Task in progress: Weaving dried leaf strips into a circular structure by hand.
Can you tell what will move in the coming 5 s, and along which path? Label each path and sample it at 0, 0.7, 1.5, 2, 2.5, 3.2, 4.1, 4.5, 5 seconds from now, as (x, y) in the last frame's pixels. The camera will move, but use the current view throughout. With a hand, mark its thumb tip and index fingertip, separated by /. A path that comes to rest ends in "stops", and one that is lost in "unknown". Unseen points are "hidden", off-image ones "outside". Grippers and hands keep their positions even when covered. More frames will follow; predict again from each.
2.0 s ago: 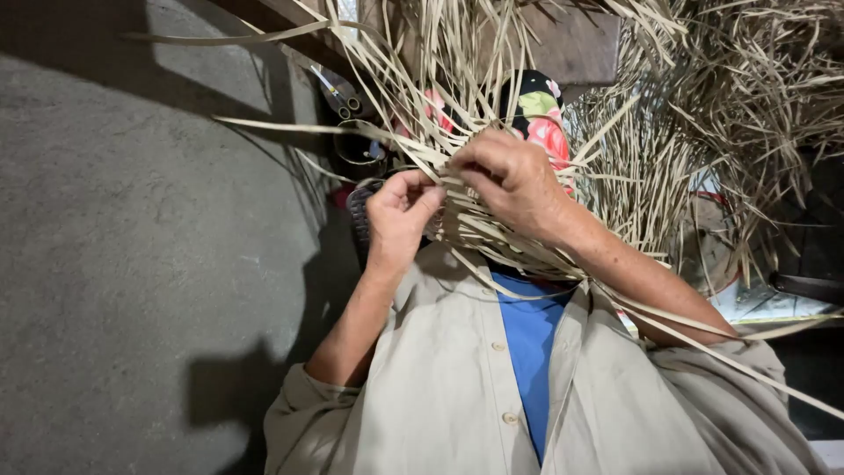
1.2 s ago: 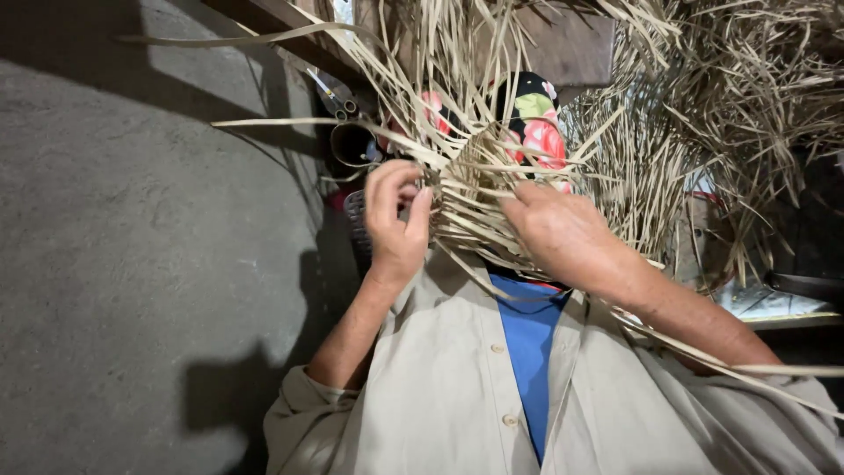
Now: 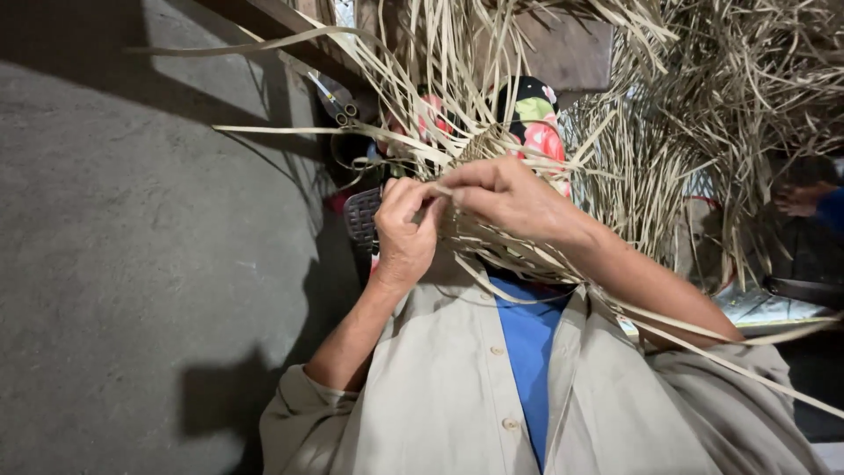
left hand: (445, 193)/(446, 192) (446, 189)/(441, 194) (432, 176)/(435, 185) (437, 177)/(435, 191) (429, 203)/(422, 205) (418, 211)/(420, 203) (423, 185)/(430, 188) (428, 190)/(431, 188) (427, 190)/(426, 196)
right hand: (455, 198)/(429, 199) (446, 196)/(432, 182) (437, 199)/(456, 188) (455, 186)/(448, 183) (448, 207)/(458, 203) (415, 190)/(409, 195) (434, 206)/(427, 199) (441, 202)/(453, 195) (441, 187)/(425, 186)

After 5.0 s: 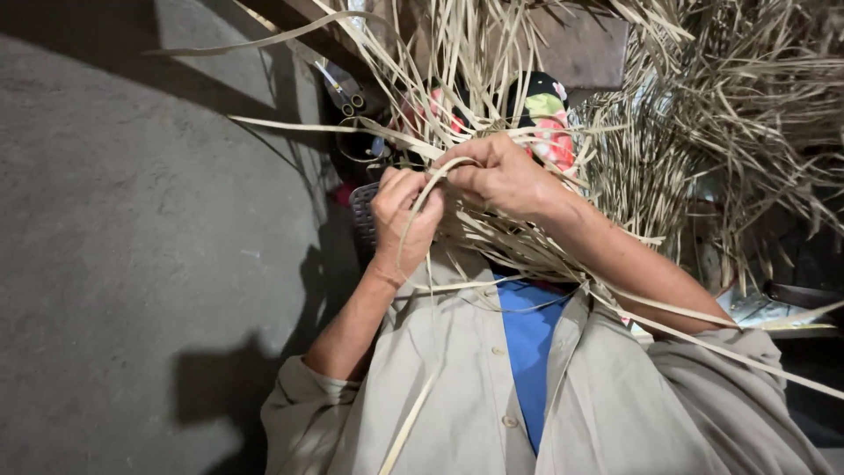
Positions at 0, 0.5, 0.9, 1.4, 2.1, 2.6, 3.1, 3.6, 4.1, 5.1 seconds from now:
left hand: (435, 182)/(434, 188) (438, 178)/(444, 180) (447, 183)/(445, 190) (440, 175)/(437, 167) (381, 188)/(371, 200) (451, 178)/(446, 181) (445, 182)/(431, 181) (426, 156)/(420, 168) (329, 179)/(405, 222) (437, 205)/(414, 211)
right hand: (450, 179)/(434, 178) (497, 211)/(473, 207) (480, 270)/(454, 263) (462, 212)/(482, 210) (482, 205)/(476, 202) (469, 197)/(479, 198) (439, 180)/(444, 183) (435, 176)/(427, 175) (435, 177)/(421, 180) (439, 176)/(436, 186)

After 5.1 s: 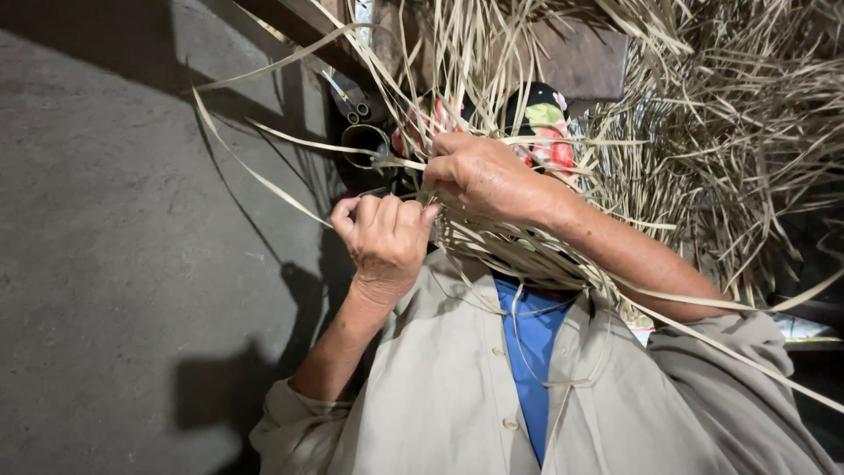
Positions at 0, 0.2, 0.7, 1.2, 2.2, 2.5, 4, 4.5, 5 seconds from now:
left hand: (436, 211)/(415, 217) (432, 217)/(416, 220) (433, 218)/(416, 227) (422, 195)/(422, 199) (421, 196)/(415, 201) (427, 193)/(426, 195) (437, 189)/(433, 197) (439, 183)/(428, 199) (303, 91)/(316, 103)
right hand: (439, 183)/(436, 193) (440, 188)/(436, 193) (433, 191)/(439, 190) (436, 189)/(431, 180) (430, 218)/(404, 189) (434, 182)/(439, 186) (457, 189)/(442, 192) (456, 188)/(464, 188) (463, 213)/(462, 212)

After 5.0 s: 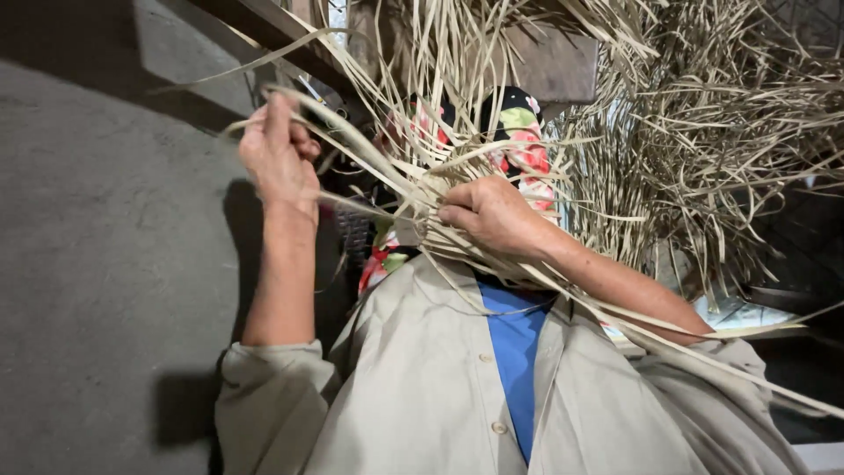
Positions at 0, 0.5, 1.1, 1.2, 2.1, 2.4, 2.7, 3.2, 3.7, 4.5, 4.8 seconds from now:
left hand: (276, 95)/(290, 108) (407, 192)/(403, 197) (406, 191)/(402, 196) (411, 190)/(405, 195) (425, 202)/(417, 215) (420, 201)/(418, 215) (415, 190)/(413, 206) (408, 170)/(410, 169) (407, 188)/(407, 197) (418, 199)/(411, 200) (416, 199)/(411, 197)
right hand: (442, 215)/(442, 214) (432, 209)/(434, 211) (414, 225)/(422, 233) (432, 226)/(440, 235) (816, 127)/(824, 88) (427, 209)/(455, 205) (429, 212)/(443, 223) (426, 213)/(431, 226) (426, 210)/(432, 226) (425, 207)/(418, 207) (423, 212)/(418, 210)

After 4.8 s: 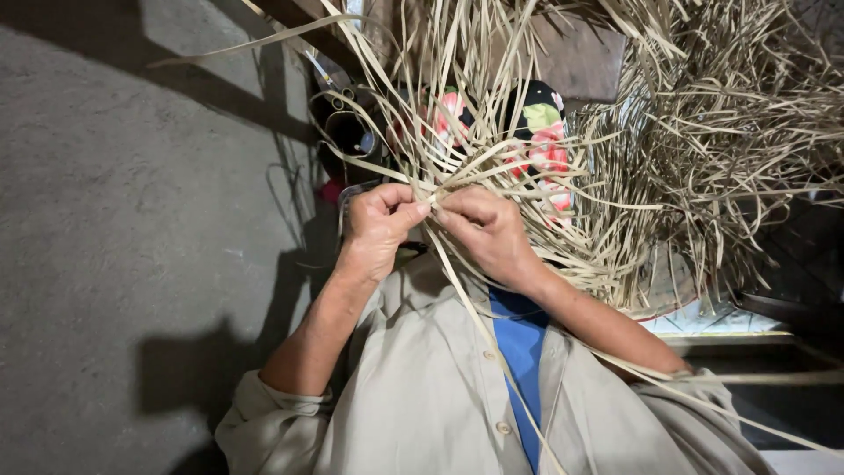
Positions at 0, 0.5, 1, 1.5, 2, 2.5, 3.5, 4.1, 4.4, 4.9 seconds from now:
partly woven dried leaf structure: (462, 182) (463, 191) (471, 199) (472, 190) (465, 192) (461, 201) (461, 200) (466, 194) (472, 193) (471, 203)
left hand: (430, 201)/(425, 198) (441, 208)/(436, 202) (441, 211)/(435, 216) (444, 206)/(437, 204) (434, 213)/(434, 208) (433, 221)/(432, 214) (436, 216)/(437, 213) (438, 218)/(442, 218) (443, 213)/(446, 210) (451, 223)/(446, 224)
right hand: (438, 215)/(432, 213) (439, 173)/(416, 172) (493, 68)/(462, 42) (463, 251)/(467, 257) (447, 235)/(452, 246) (443, 216)/(451, 213) (427, 218)/(423, 216) (459, 238)/(440, 223) (464, 240)/(461, 229) (450, 232)/(422, 218)

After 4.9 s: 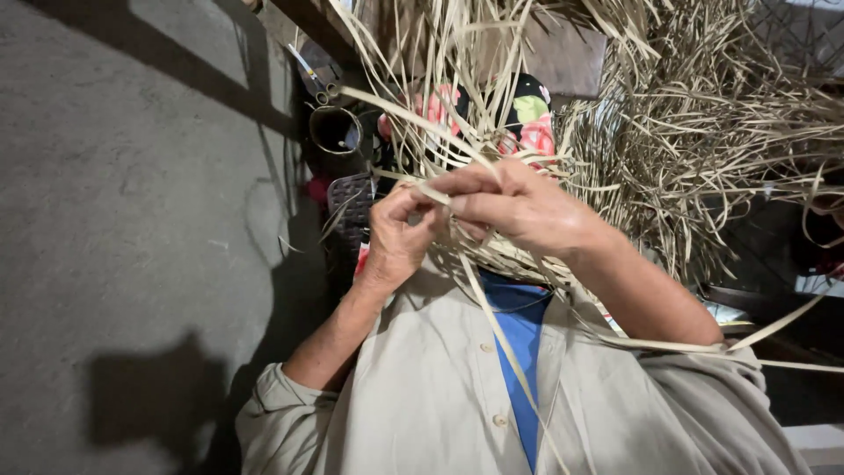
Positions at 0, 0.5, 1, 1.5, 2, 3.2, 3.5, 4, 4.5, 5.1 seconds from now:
partly woven dried leaf structure: (472, 182) (469, 187) (470, 188) (473, 188) (474, 179) (480, 184) (470, 189) (480, 185) (475, 169) (487, 173)
left hand: (449, 205)/(445, 206) (448, 202)/(447, 210) (450, 204)/(448, 210) (441, 200)/(439, 212) (449, 193)/(447, 206) (454, 202)/(440, 194) (361, 121)/(359, 126) (446, 201)/(439, 208) (448, 191)/(441, 186) (448, 203)/(441, 196)
right hand: (456, 206)/(425, 195) (438, 196)/(454, 196) (444, 196)/(435, 193) (447, 194)/(445, 187) (454, 251)/(464, 244) (445, 258)/(465, 224) (469, 254)/(475, 258) (439, 259)/(466, 259) (441, 243)/(460, 226) (440, 203)/(446, 201)

